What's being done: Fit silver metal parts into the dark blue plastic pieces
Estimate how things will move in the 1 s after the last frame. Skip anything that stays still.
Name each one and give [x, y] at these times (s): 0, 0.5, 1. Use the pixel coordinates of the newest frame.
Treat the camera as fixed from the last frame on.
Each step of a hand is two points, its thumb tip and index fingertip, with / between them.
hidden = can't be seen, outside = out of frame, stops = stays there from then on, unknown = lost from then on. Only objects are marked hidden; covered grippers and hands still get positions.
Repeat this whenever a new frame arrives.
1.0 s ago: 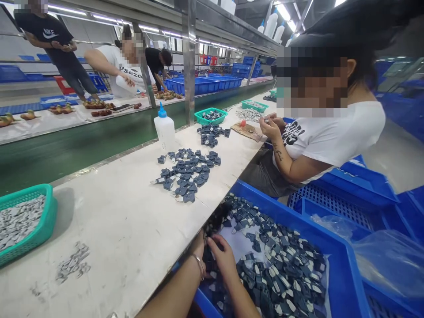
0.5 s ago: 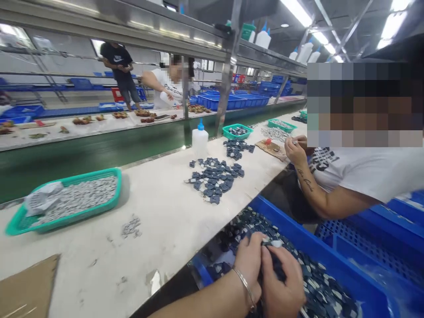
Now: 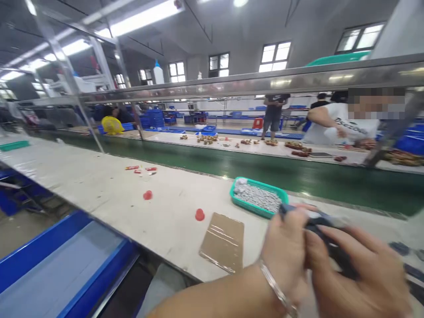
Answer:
handful of dark blue plastic pieces: [319, 237] [166, 207] [172, 199]
left hand: [305, 209]/[313, 211] [164, 195]/[170, 197] [174, 197]/[175, 190]
right hand: [280, 221]/[290, 218] [163, 205]/[166, 202] [171, 195]/[177, 189]

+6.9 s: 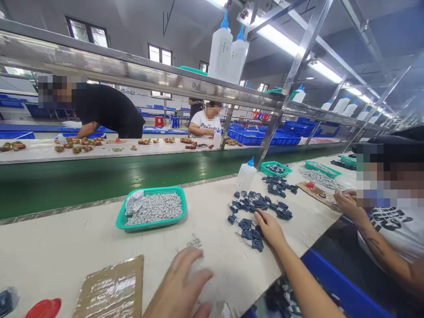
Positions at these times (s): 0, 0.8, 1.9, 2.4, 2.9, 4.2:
handful of dark blue plastic pieces: [250, 231] [248, 222] [251, 220] [253, 218] [161, 219] outside
left hand: [209, 299]/[220, 267] [241, 233]/[248, 216] [252, 217]/[249, 212] [251, 201]/[250, 205] [156, 197]/[162, 194] outside
right hand: [254, 213]/[255, 209] [251, 235]/[248, 213] [258, 207]/[256, 209] [255, 203]/[255, 204] unknown

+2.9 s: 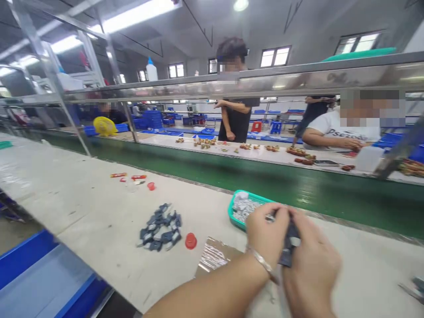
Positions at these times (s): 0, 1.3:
handful of dark blue plastic pieces: [289, 237] [162, 227]
green basket of silver parts: [252, 210] [265, 219]
left hand: [286, 211]/[293, 210] [163, 235]/[168, 218]

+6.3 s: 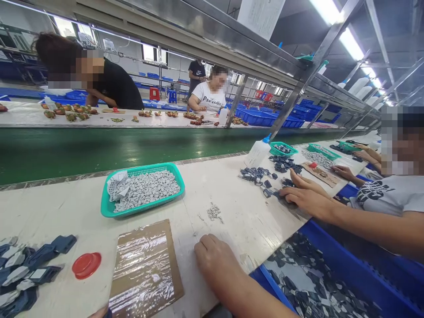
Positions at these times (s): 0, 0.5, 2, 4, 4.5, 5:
right hand: [205, 255]/[200, 259] [194, 257]/[191, 257] [160, 275]/[156, 282] unknown

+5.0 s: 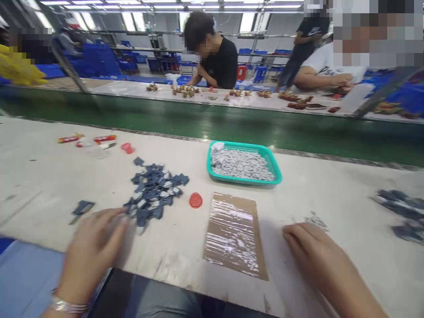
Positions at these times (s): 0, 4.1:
left hand: [130, 225]/[130, 213] outside/[234, 272]
right hand: [289, 233]/[285, 235] [251, 279]/[237, 279]

